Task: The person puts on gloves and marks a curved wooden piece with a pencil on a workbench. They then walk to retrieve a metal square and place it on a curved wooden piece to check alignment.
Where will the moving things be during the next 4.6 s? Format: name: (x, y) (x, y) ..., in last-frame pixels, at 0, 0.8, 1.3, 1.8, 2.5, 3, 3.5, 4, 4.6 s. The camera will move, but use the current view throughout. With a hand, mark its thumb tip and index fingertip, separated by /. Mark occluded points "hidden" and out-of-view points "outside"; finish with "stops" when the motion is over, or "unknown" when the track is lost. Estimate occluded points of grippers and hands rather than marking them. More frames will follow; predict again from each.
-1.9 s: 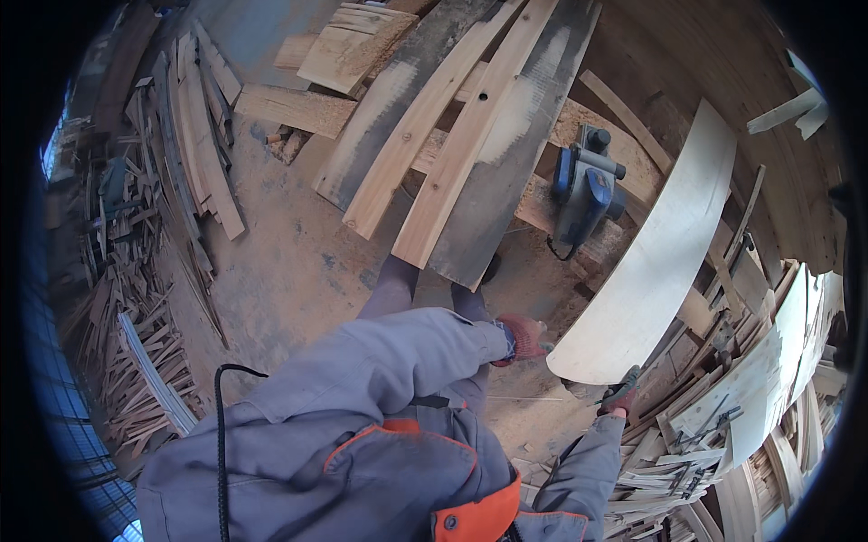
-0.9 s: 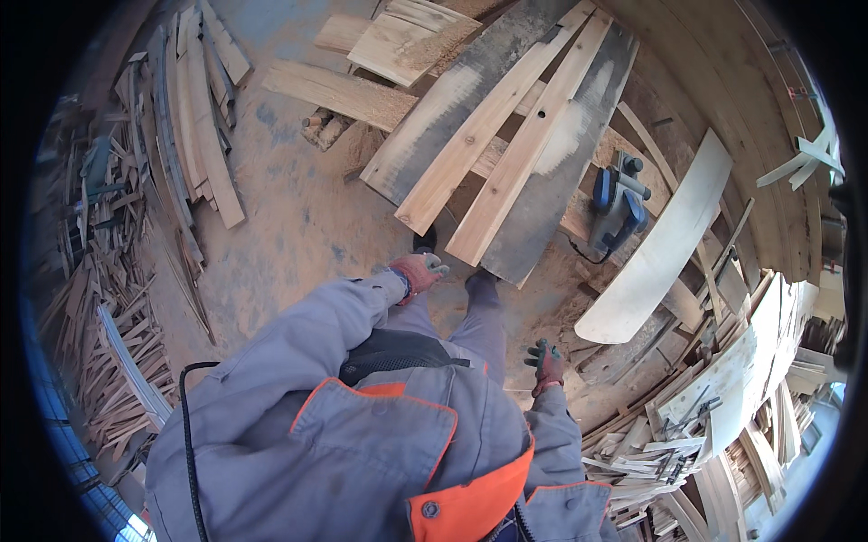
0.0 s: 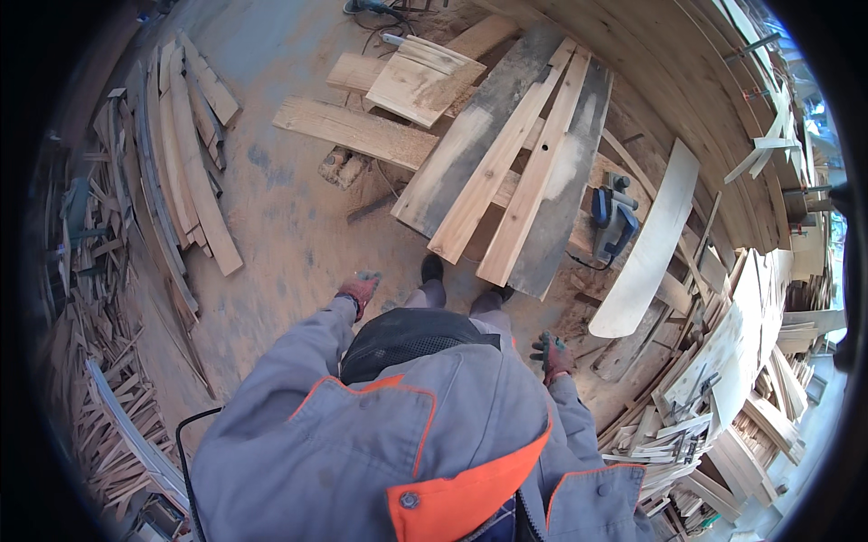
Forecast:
left hand: (376, 278)/(377, 282) (392, 270)/(389, 274) (398, 266)/(396, 273) (402, 287)/(391, 290) (402, 291)/(394, 289) (407, 289)/(398, 291) (405, 291)/(390, 292) (407, 284)/(403, 293) (404, 285)/(399, 292)
right hand: (546, 331)/(539, 336) (547, 355)/(540, 357) (562, 344)/(557, 349) (567, 331)/(561, 336) stops

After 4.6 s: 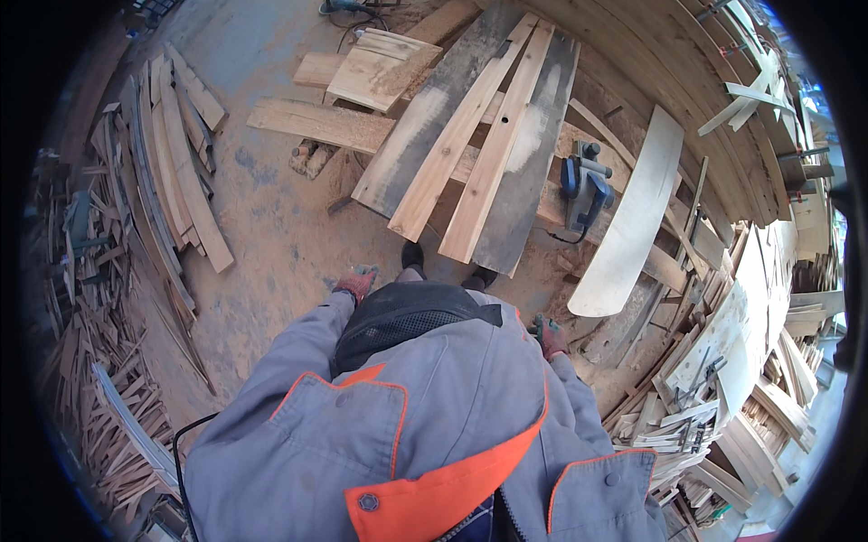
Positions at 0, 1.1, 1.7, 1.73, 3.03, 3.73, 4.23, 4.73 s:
left hand: (372, 267)/(370, 276) (375, 272)/(367, 269) (375, 267)/(368, 275) (375, 267)/(368, 275) (376, 270)/(370, 270) (378, 271)/(367, 274) (369, 256)/(357, 262) (375, 222)/(381, 236)
right hand: (539, 314)/(533, 321) (535, 317)/(532, 324) (535, 317)/(532, 324) (536, 316)/(532, 324) (533, 323)/(530, 328) (531, 323)/(526, 329) (533, 320)/(528, 328) (519, 354)/(516, 359)

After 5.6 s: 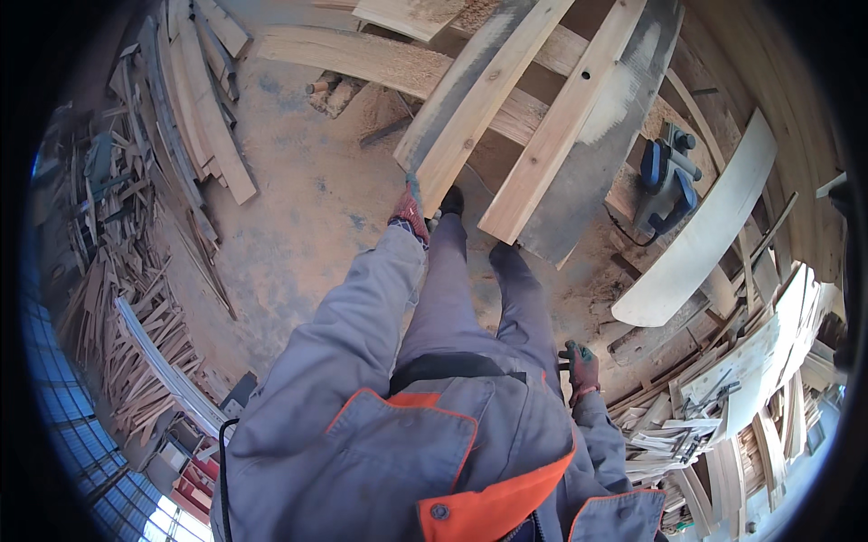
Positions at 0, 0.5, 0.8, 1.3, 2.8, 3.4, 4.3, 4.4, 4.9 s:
long wooden plank, grey with a pale edge strip: (477, 84) (478, 70) (492, 39) (518, 45) (526, 62) stops
left hand: (408, 174)/(429, 187) (411, 174)/(426, 187) (409, 173)/(423, 188) (434, 248)/(432, 207) (349, 319)/(342, 316) (243, 277)/(254, 279) (200, 128)/(203, 127) (196, 106)/(200, 110) (199, 63)/(203, 70)
right hand: (570, 342)/(566, 344) (579, 330)/(575, 332) (547, 307)/(545, 311) (530, 309)/(528, 309) (488, 232)/(498, 242) (371, 193)/(385, 208) (310, 183)/(312, 198) (285, 187)/(285, 201) (256, 185)/(258, 196)

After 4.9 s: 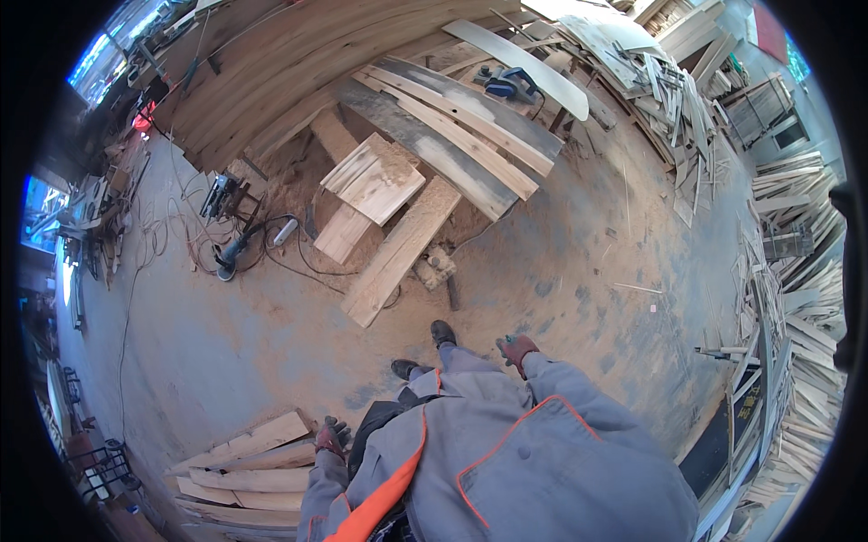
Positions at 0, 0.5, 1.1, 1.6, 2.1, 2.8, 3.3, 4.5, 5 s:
left hand: (322, 414)/(330, 417) (122, 361)/(135, 356) (188, 392)/(190, 386) (358, 457)/(362, 458) (352, 450)/(357, 451) (364, 436)/(371, 439) (327, 455)/(330, 461) (230, 412)/(237, 414) (151, 385)/(152, 380)
right hand: (496, 343)/(503, 352) (478, 331)/(488, 336) (478, 334)/(485, 342) (481, 329)/(490, 337) (473, 328)/(484, 334) (468, 324)/(479, 329) (442, 335)/(453, 341) (202, 259)/(212, 261) (172, 276)/(180, 277)

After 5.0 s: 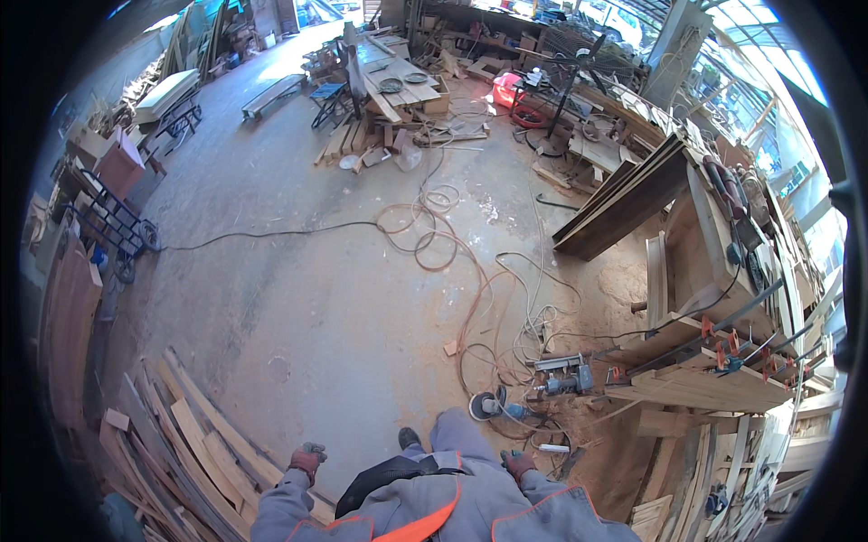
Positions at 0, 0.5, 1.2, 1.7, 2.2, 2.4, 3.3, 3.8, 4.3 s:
left hand: (316, 452)/(322, 448) (335, 347)/(330, 355) (392, 176)/(389, 187) (441, 137)/(436, 149) (509, 130)/(498, 131) (532, 123)/(523, 121) (526, 216)/(516, 211) (511, 290)/(505, 280) (500, 432)/(500, 421)
right hand: (501, 453)/(504, 460) (485, 330)/(486, 337) (508, 272)/(501, 282) (516, 227)/(510, 237) (565, 174)/(558, 181) (522, 201)/(512, 203) (377, 224)/(379, 223) (330, 264)/(346, 254) (336, 349)/(341, 342)

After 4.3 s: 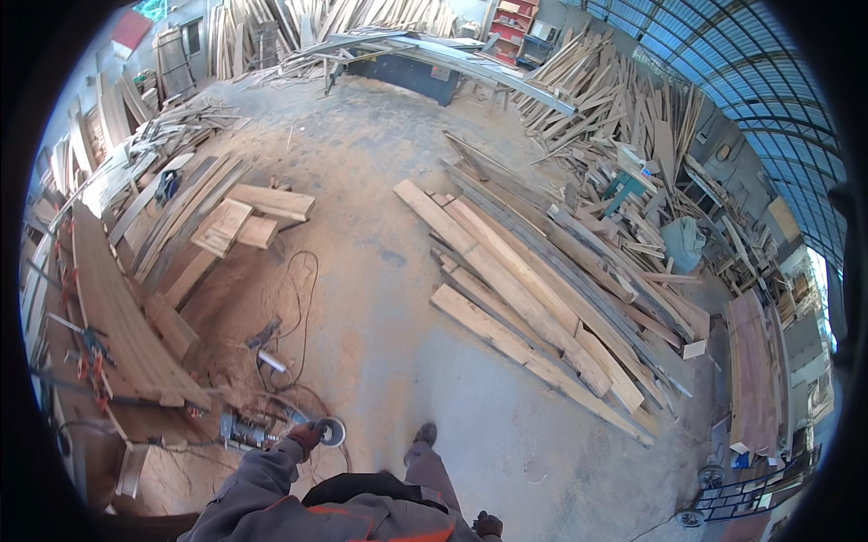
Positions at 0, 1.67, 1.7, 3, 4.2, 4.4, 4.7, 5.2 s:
left hand: (323, 425)/(320, 432) (316, 172)/(307, 180) (317, 168)/(308, 177) (395, 83)/(392, 87) (465, 77)/(462, 81) (493, 81)/(493, 84) (533, 90)/(533, 94) (533, 97)/(532, 101)
right hand: (479, 515)/(474, 521) (413, 171)/(412, 179) (412, 161)/(411, 168) (448, 101)/(445, 103) (470, 96)/(466, 97) (468, 100)/(464, 100) (448, 88)/(446, 89) (437, 79)/(436, 80)

